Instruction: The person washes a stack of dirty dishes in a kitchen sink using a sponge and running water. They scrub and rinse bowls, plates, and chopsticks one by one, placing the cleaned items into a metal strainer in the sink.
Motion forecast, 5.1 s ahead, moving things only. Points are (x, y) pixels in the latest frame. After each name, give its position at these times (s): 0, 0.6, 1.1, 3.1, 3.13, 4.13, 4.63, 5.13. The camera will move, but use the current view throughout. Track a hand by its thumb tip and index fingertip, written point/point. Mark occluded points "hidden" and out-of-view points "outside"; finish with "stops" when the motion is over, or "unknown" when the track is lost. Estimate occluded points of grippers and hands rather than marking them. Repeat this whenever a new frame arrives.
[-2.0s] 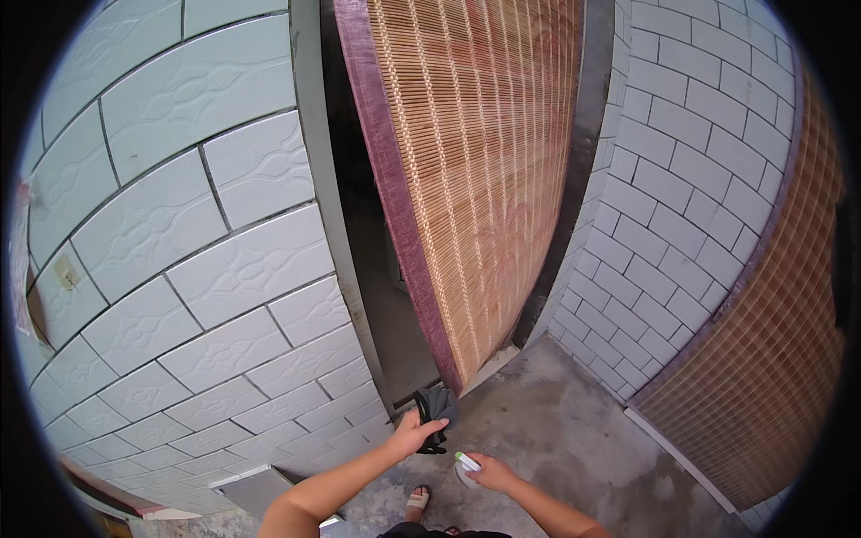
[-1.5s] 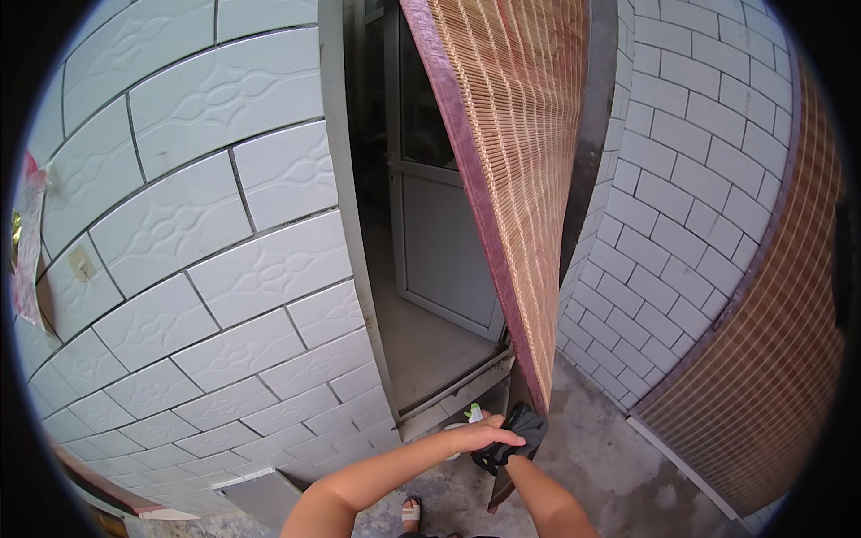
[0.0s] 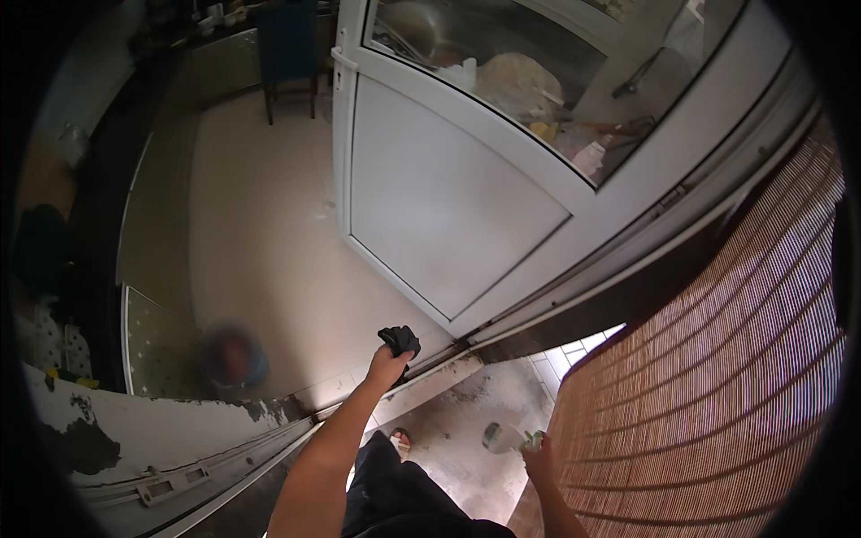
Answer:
dark grey cloth: (400, 343) (286, 280) (222, 207) (208, 47) (211, 45) (260, 10) (283, 5) (307, 1)
white spray bottle with green trigger: (509, 438) (380, 266) (301, 172) (238, 34) (240, 33) (302, 2) outside outside
left hand: (412, 353)/(409, 350) (292, 273)/(290, 276) (228, 194)/(228, 199) (211, 42)/(211, 45) (213, 40)/(213, 43) (262, 7)/(263, 9) (282, 1)/(284, 3) outside
right hand: (525, 448)/(539, 434) (382, 259)/(392, 229) (296, 158)/(305, 138) (237, 24)/(247, 21) (238, 23)/(248, 20) outside outside outside

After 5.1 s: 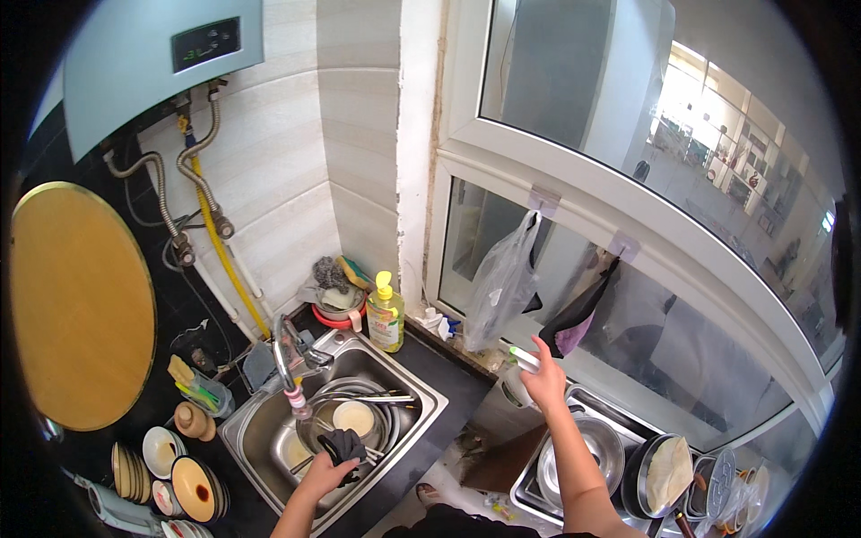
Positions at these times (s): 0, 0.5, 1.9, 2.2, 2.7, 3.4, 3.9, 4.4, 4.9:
dark grey cloth: (344, 449) (375, 430) (451, 385) stops
white spray bottle with green trigger: (518, 381) (513, 354) stops
grey scouring sponge: (260, 363) (260, 363) (260, 363) (260, 363) (260, 363) (268, 369) (269, 433) (335, 429) (334, 431)
left hand: (357, 463)/(352, 459) (386, 443)/(378, 443) (320, 474)/(321, 470) (306, 453)/(302, 446) (259, 396)/(255, 388) (264, 368)/(253, 360) (263, 432)/(259, 432) (323, 424)/(323, 423) (318, 423)/(319, 420)
right hand: (527, 373)/(535, 338) (529, 347)/(527, 320) (390, 402)/(394, 403) (351, 387)/(343, 364) (338, 384)/(325, 366) (336, 390)/(327, 376) (329, 383)/(327, 374) (329, 384)/(326, 376) (340, 413)/(338, 404)

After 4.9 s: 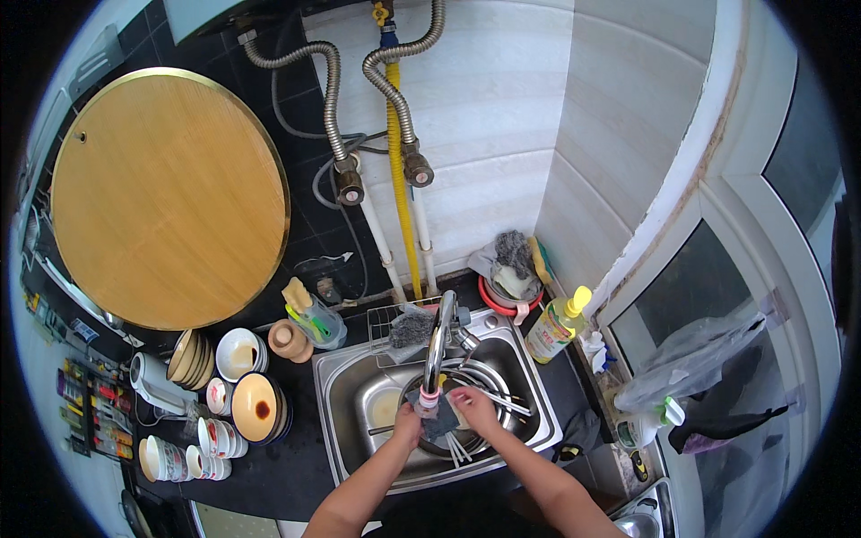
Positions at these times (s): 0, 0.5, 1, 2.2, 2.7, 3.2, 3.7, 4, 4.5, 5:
grey scouring sponge: (437, 418) (438, 426) (433, 430) (428, 427) (430, 411) (393, 401) (382, 329) (379, 330) (382, 417) (433, 416)
left hand: (425, 401)/(427, 397) (426, 415)/(426, 409) (424, 415)/(424, 406) (418, 410)/(422, 407) (424, 394)/(427, 398) (388, 389)/(388, 390) (385, 343)/(367, 324) (377, 342)/(363, 329) (360, 400)/(371, 400) (422, 399)/(425, 396)
right hand: (453, 400)/(456, 390) (464, 400)/(468, 391) (440, 416)/(440, 409) (424, 398)/(432, 385) (451, 394)/(451, 380) (430, 356)/(425, 337) (434, 348)/(434, 327) (444, 347)/(438, 329) (479, 393)/(473, 379) (429, 407)/(441, 381)

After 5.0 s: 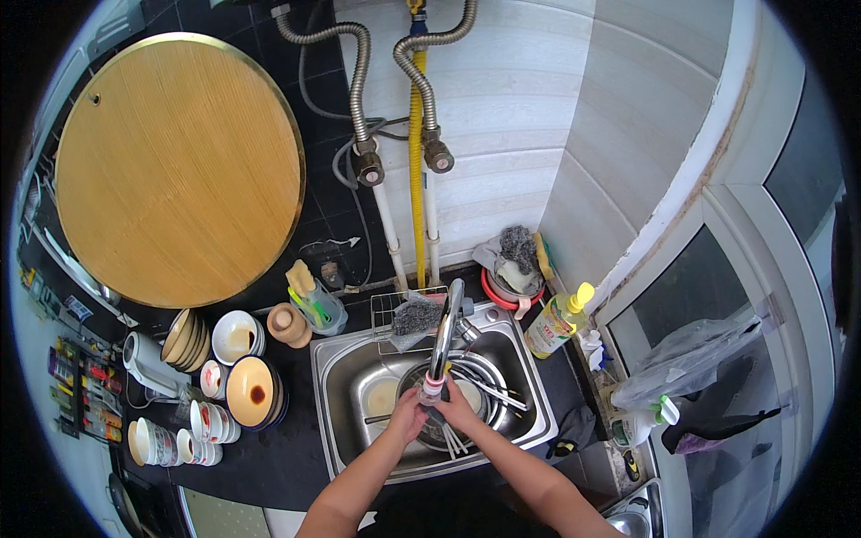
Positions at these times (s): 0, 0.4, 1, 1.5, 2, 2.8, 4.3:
grey scouring sponge: (432, 406) (424, 409) (490, 395) (548, 327) (551, 323) (549, 328) (490, 408)
left hand: (422, 389)/(425, 386) (416, 391)/(419, 391) (487, 382)/(492, 386) (541, 324)/(543, 314) (543, 316)/(547, 306) (541, 318)/(543, 310) (474, 415)/(468, 400)
right hand: (428, 397)/(440, 372) (427, 396)/(436, 390) (488, 405)/(495, 369) (591, 317)/(587, 285) (586, 321)/(578, 293) (586, 322)/(578, 294) (502, 404)/(499, 402)

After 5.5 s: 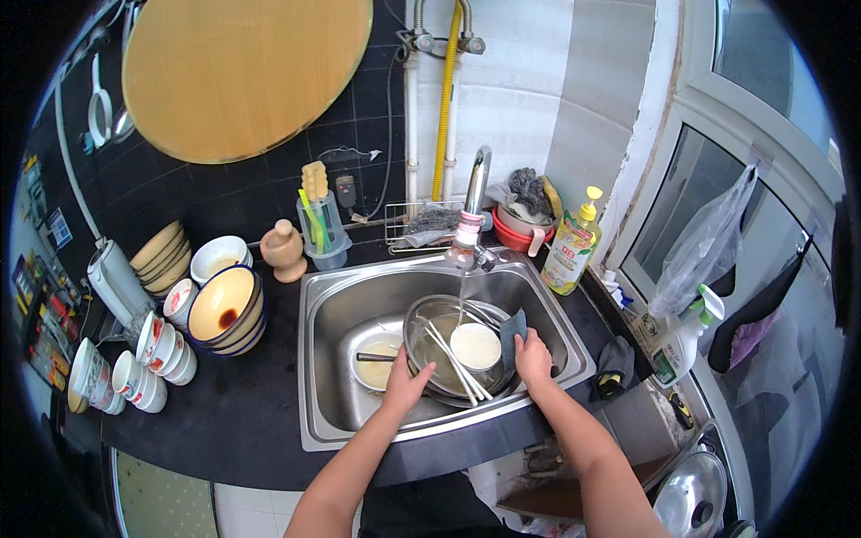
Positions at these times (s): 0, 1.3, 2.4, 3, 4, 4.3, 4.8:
grey scouring sponge: (513, 338) (509, 334) (505, 334) (502, 329) (422, 335) (439, 335) (425, 331)
small white bowl: (475, 346) (475, 346) (461, 342) (456, 327) (424, 355) (430, 352) (419, 356)
round metal strainer basin: (455, 348) (455, 324) stops
bunch of white chopsticks: (457, 364) (450, 344) (494, 378) stops
left hand: (430, 361)/(411, 341) (474, 373)/(470, 372) (450, 354)/(438, 351) (440, 334)/(433, 307) (399, 340)/(406, 334) (406, 344)/(412, 339) (400, 359)/(396, 331)
right hand: (518, 336)/(527, 334) (514, 334)/(522, 332) (510, 335)/(517, 333) (509, 336)/(516, 323) (421, 373)/(421, 359) (435, 358)/(439, 348) (422, 338)/(440, 322)

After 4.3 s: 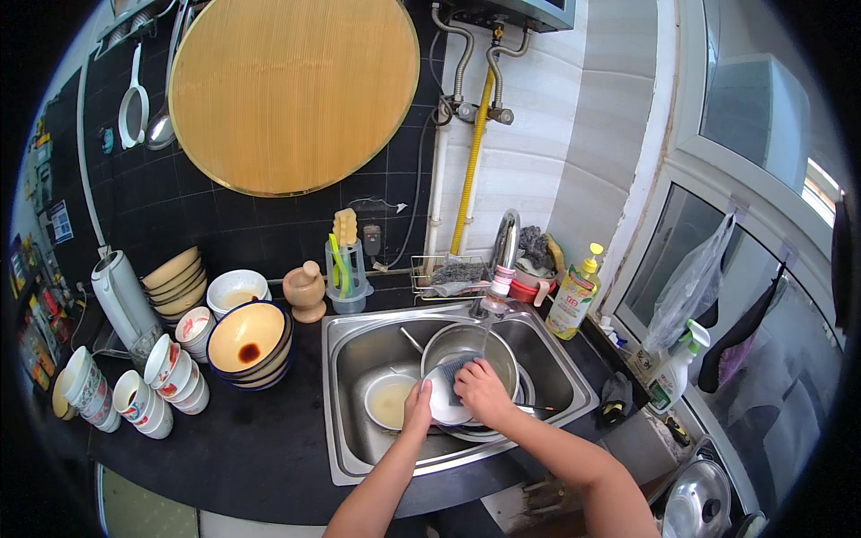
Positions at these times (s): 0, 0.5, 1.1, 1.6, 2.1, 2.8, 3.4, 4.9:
grey scouring sponge: (461, 375) (446, 372) (455, 370) (439, 367) (460, 398) (437, 395) (433, 376) (462, 376)
small white bowl: (449, 393) (441, 395) (442, 391) (447, 399) (439, 393) (432, 387) (436, 386) (455, 364)
left hand: (428, 384)/(430, 381) (423, 398)/(419, 372) (426, 396)/(419, 368) (430, 404)/(426, 378) (419, 403)/(415, 377) (403, 380)/(409, 378) (405, 379)/(409, 374) (432, 357)/(428, 356)
right hand: (458, 397)/(461, 388) (444, 378)/(459, 365) (454, 374)/(471, 368) (446, 375)/(444, 367) (459, 394)/(477, 390) (439, 424)/(435, 396) (445, 409)/(429, 386) (468, 396)/(463, 380)

